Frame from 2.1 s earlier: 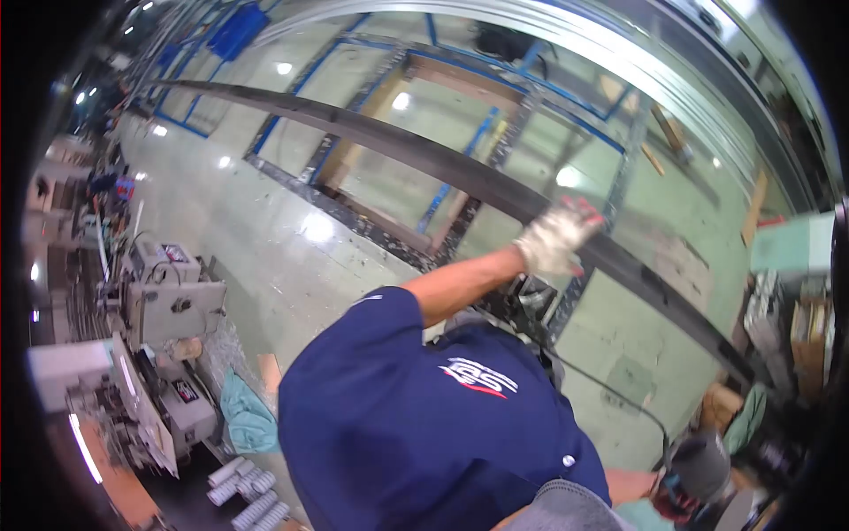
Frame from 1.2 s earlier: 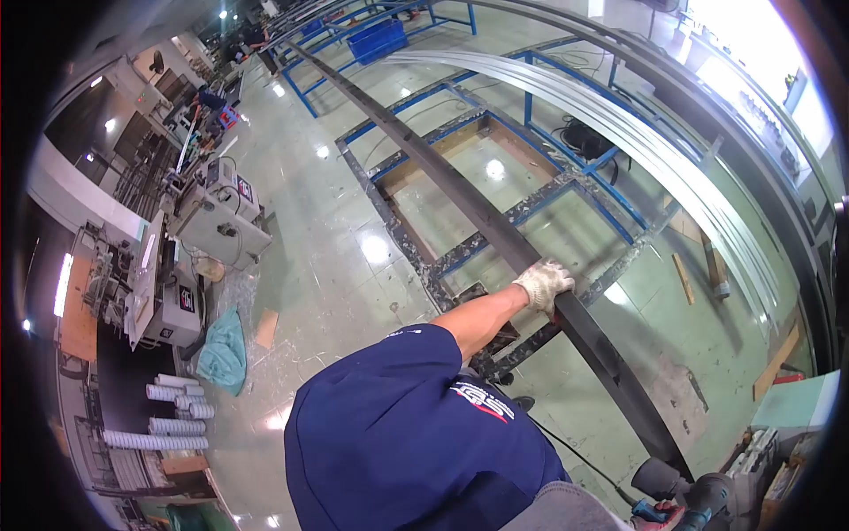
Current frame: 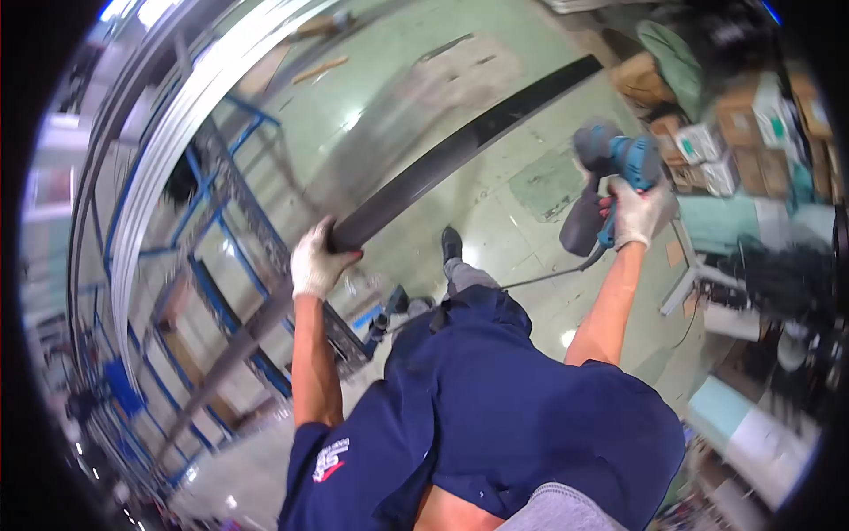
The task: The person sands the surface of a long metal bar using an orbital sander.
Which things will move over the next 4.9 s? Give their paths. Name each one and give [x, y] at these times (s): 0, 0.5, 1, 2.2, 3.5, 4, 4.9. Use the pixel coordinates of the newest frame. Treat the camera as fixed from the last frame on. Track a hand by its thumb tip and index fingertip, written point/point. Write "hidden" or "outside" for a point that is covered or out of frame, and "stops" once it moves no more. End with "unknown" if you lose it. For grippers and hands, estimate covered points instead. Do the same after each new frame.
long dark metal bar: [365, 222] [280, 303] [278, 364] [285, 358] [399, 264] [405, 261] [400, 265]
blue and gray orbital sander: [613, 173] [598, 136] [607, 163] [704, 179] [610, 154] [589, 163] [615, 146]
left hand: [359, 254]/[333, 217] [359, 250]/[348, 232] [342, 332]/[331, 314] [338, 328]/[323, 310] [390, 292]/[368, 264] stops
right hand: [615, 178]/[640, 169] [612, 133]/[607, 134] [646, 174]/[642, 167] [717, 184]/[721, 179] [619, 166]/[630, 129] [605, 175]/[614, 134] [621, 156]/[637, 124]

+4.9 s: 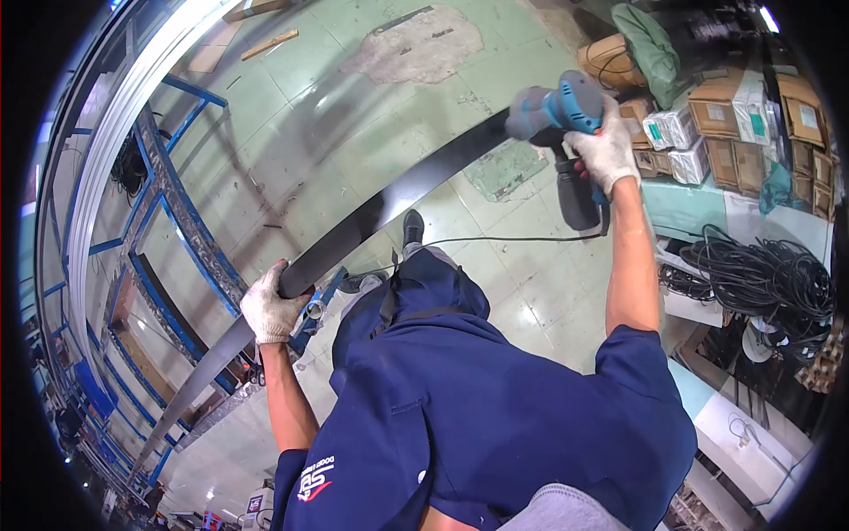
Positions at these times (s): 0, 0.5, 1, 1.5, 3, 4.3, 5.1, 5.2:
blue and gray orbital sander: [562, 125] [569, 122] [574, 123] [571, 124] [478, 164] [564, 123] [484, 147] [498, 137]
right hand: [569, 136]/[591, 100] [575, 135]/[599, 103] [579, 134]/[604, 105] [579, 136]/[605, 104] [497, 183]/[516, 129] [572, 134]/[594, 100] [500, 164]/[519, 113] [513, 155]/[533, 103]

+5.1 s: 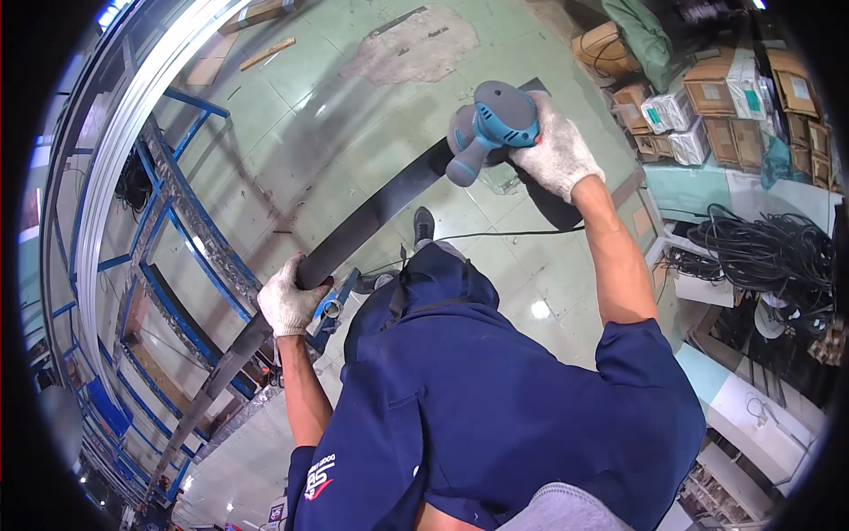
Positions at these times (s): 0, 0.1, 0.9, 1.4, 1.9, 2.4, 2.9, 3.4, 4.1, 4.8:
long dark metal bar: [332, 252] [330, 253] [473, 132] [473, 134] [328, 252] [315, 267] stops
blue and gray orbital sander: [496, 130] [508, 120] [568, 227] [579, 238] [585, 121] [483, 145] [462, 152] [505, 123] [405, 199] [536, 117]
left hand: [327, 282]/[301, 256] [326, 282]/[300, 256] [473, 176]/[492, 124] [465, 171]/[478, 125] [319, 291]/[284, 254] [314, 294]/[284, 271] stops
right hand: [513, 145]/[527, 97] [524, 136]/[539, 86] [572, 227]/[585, 228] [583, 239]/[602, 235] [594, 135]/[611, 102] [505, 157]/[507, 101] [477, 166]/[482, 106] [513, 132]/[531, 95] [431, 207]/[432, 153] [536, 124]/[557, 96]

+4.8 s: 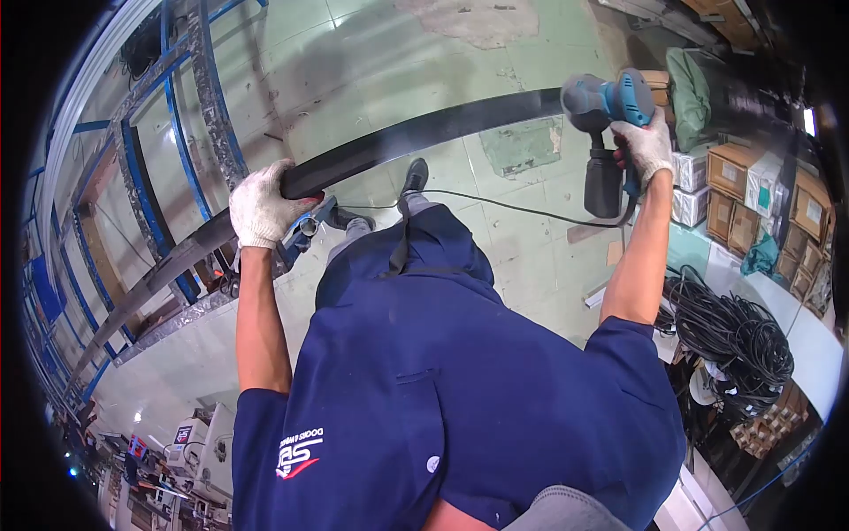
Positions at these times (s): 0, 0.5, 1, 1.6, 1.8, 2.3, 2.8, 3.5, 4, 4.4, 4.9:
blue and gray orbital sander: [606, 117] [451, 136] [589, 107] [593, 114] [605, 112] [609, 114] [600, 126] [628, 126] [603, 123] [627, 124] [578, 116]
right hand: [607, 123]/[630, 109] [483, 158]/[498, 108] [593, 124]/[618, 95] [602, 130]/[624, 106] [609, 124]/[630, 108] [615, 123]/[636, 108] [609, 148]/[630, 121] [632, 132]/[651, 125] [611, 143]/[632, 117] [632, 132]/[651, 122] [577, 134]/[608, 106]

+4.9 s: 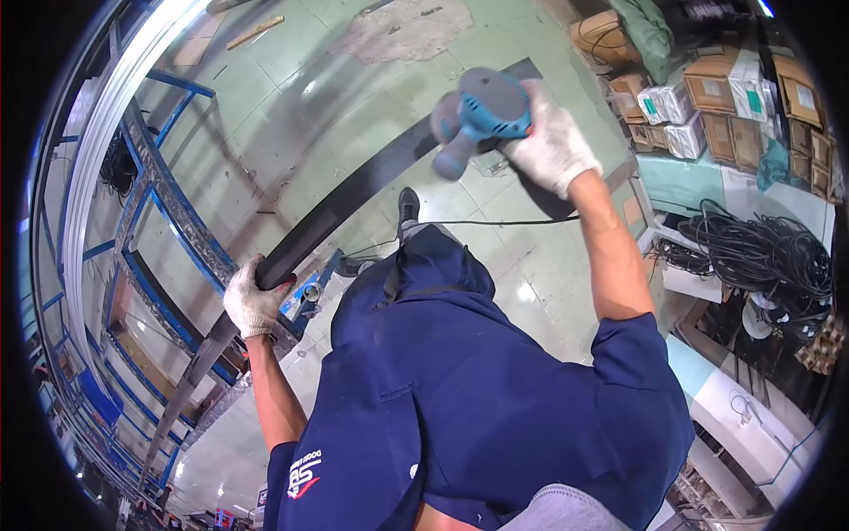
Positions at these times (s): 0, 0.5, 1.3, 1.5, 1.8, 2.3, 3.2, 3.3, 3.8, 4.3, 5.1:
long dark metal bar: [295, 247] [293, 249] [291, 252] [292, 250] [291, 251] [290, 253] [258, 292] [257, 290] [257, 288] [254, 293] [250, 297]
blue and gray orbital sander: [483, 117] [538, 85] [568, 90] [547, 95] [534, 105] [512, 118] [478, 135] [456, 150] [353, 225] [432, 159] [333, 221]
left hand: [291, 279]/[260, 257] [291, 279]/[260, 257] [289, 282]/[259, 257] [291, 281]/[260, 256] [290, 280]/[260, 257] [291, 280]/[260, 256] [261, 315]/[234, 293] stops
right hand: [487, 138]/[515, 89] [548, 98]/[566, 67] [572, 99]/[592, 77] [558, 110]/[575, 79] [550, 122]/[567, 79] [523, 136]/[543, 94] [479, 156]/[507, 122] [456, 178]/[490, 129] [380, 242]/[390, 191] [432, 184]/[465, 131] [343, 244]/[355, 185]

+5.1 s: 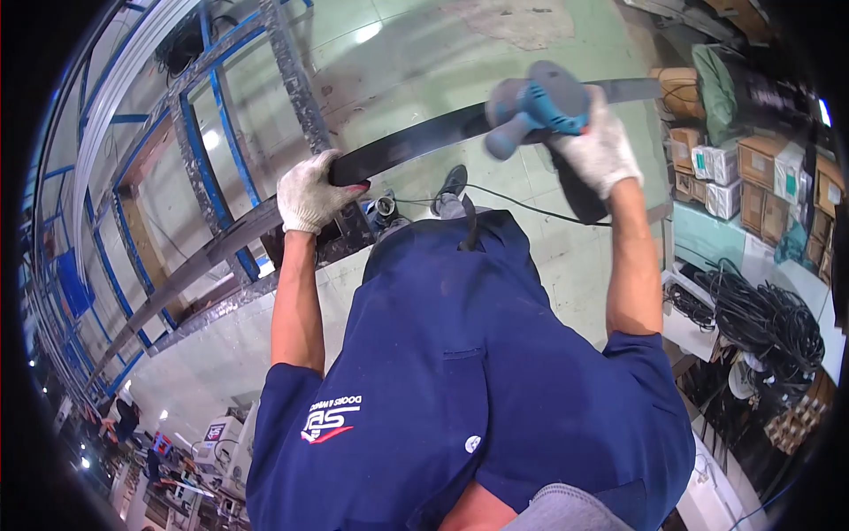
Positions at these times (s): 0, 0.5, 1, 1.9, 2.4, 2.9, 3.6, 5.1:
long dark metal bar: [358, 165] [358, 164] [359, 164] [363, 162] [344, 170] [310, 189] stops
blue and gray orbital sander: [540, 109] [574, 106] [440, 137] [634, 98] [457, 124] [445, 129] [577, 111] [598, 117]
left hand: [362, 187]/[339, 154] [366, 185]/[339, 156] [368, 188]/[338, 155] [362, 187]/[338, 151] [355, 194]/[336, 149] [315, 215]/[290, 178] stops
right hand: [548, 129]/[571, 91] [578, 120]/[606, 97] [468, 152]/[486, 110] [640, 107]/[657, 94] [459, 148]/[503, 110] [446, 153]/[489, 115] [585, 108]/[604, 104] [603, 114]/[627, 104]

